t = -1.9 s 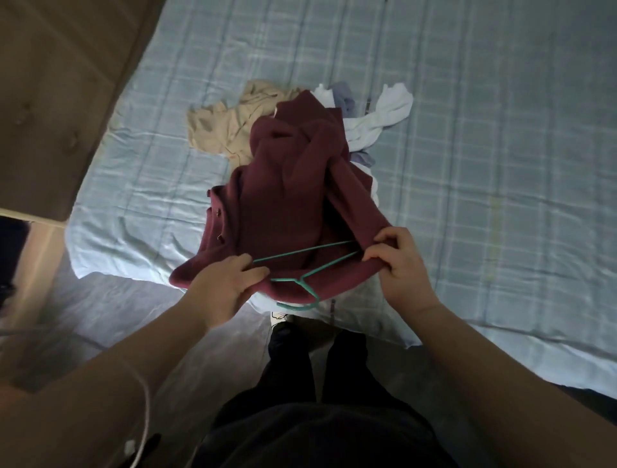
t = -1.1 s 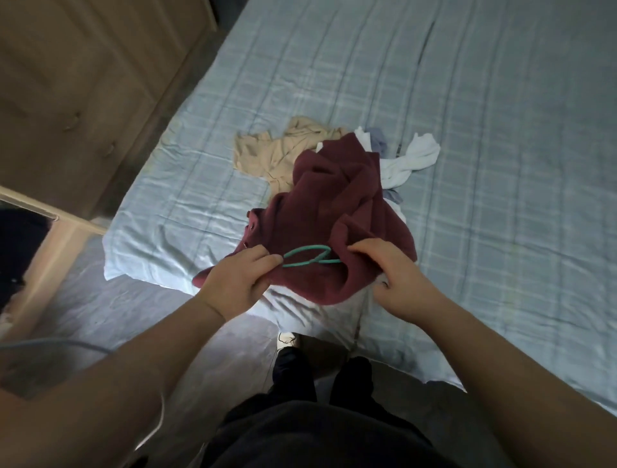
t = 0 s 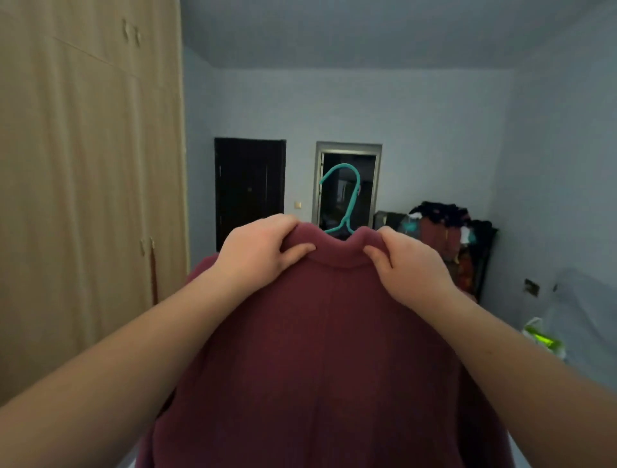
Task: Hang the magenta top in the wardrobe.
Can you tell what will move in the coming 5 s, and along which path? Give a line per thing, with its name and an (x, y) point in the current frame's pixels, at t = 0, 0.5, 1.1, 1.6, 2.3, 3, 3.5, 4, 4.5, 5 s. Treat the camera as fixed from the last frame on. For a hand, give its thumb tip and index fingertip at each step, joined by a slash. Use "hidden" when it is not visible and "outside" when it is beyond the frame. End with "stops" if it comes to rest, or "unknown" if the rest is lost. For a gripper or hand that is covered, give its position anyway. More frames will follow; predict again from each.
magenta top: (328, 357) (398, 303) (327, 336) outside hidden hidden outside outside outside outside
teal clothes hanger: (346, 217) (406, 180) (315, 232) outside hidden hidden hidden hidden hidden hidden
left hand: (313, 247)/(303, 233) (338, 209)/(324, 217) (273, 277)/(252, 274) outside unknown
right hand: (367, 247)/(376, 252) (425, 230)/(429, 235) (341, 265)/(345, 268) outside unknown

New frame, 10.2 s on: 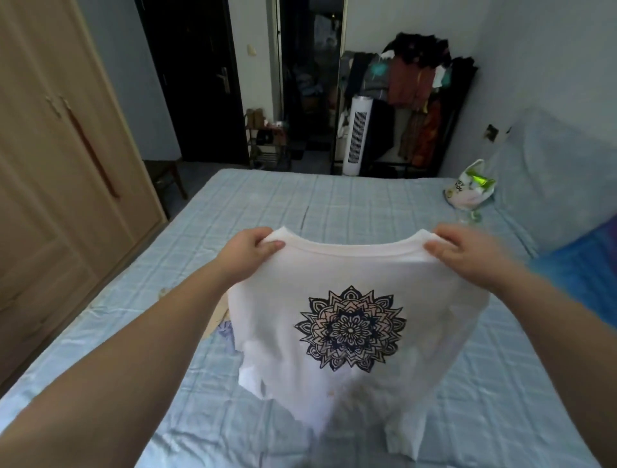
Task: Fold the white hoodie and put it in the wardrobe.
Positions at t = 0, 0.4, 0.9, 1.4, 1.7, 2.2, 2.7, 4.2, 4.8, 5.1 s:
white sweatshirt with mandala print: (349, 333) (358, 320) (342, 342) (320, 308) (305, 289) (278, 270) (256, 310) (364, 364) stops
left hand: (280, 242)/(274, 249) (295, 223)/(298, 226) (354, 223)/(361, 237) (327, 215)/(349, 203) (270, 172)/(284, 161) (169, 166)/(177, 174) (163, 172)/(175, 179) (332, 288)/(326, 289) (335, 281)/(331, 279) (339, 294)/(336, 280)
right hand: (426, 243)/(431, 250) (439, 243)/(433, 244) (362, 260)/(339, 241) (335, 226)/(330, 213) (341, 193)/(336, 190) (359, 177)/(377, 184) (423, 219)/(427, 239) (401, 296)/(403, 299) (401, 290)/(404, 290) (399, 298)/(403, 289)

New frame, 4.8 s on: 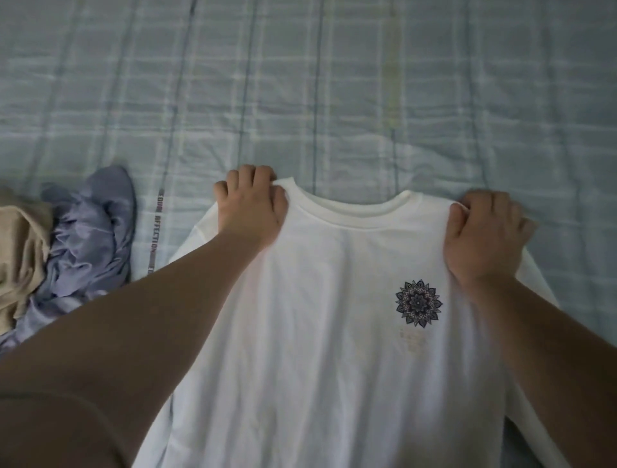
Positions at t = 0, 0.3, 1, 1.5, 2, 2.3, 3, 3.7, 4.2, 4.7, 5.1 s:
white sweatshirt with mandala print: (347, 343) (346, 357) (346, 357) (336, 388) (335, 445) (330, 466) outside outside outside outside outside
left hand: (275, 191)/(267, 183) (279, 237)/(271, 195) outside outside outside outside outside outside outside outside outside
right hand: (462, 207)/(470, 206) (454, 245)/(472, 213) outside outside outside outside outside outside outside outside outside

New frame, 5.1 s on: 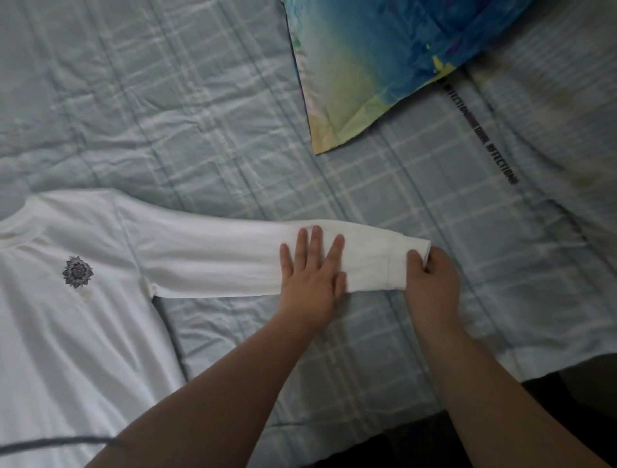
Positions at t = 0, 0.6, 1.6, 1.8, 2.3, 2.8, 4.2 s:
white sweatshirt with mandala print: (72, 333) outside outside outside (0, 379) outside outside
left hand: (340, 272)/(335, 237) (160, 277)/(171, 262) outside outside outside outside outside
right hand: (412, 252)/(415, 249) (198, 290)/(194, 259) outside outside outside outside outside

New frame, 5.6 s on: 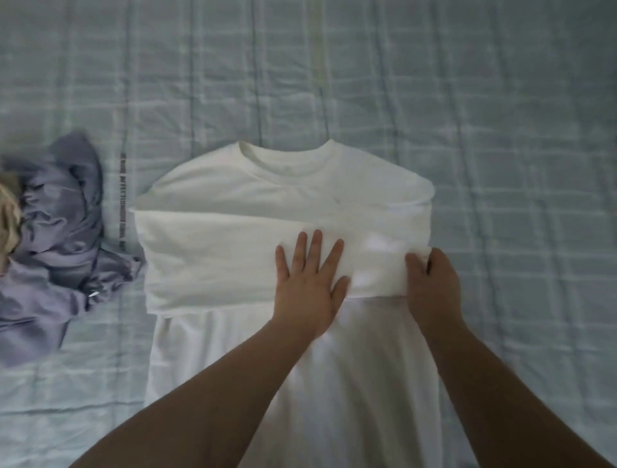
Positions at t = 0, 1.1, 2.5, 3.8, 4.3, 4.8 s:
white sweatshirt with mandala print: (291, 304) (293, 315) (284, 370) (271, 317) (282, 278) (290, 256)
left hand: (343, 277)/(336, 242) (342, 287)/(336, 253) outside (41, 295)/(60, 274) (106, 216)/(104, 209) (151, 203)/(156, 200)
right hand: (412, 253)/(414, 264) (374, 282)/(378, 250) outside (485, 269)/(459, 237) (438, 193)/(428, 192) (403, 169)/(401, 200)

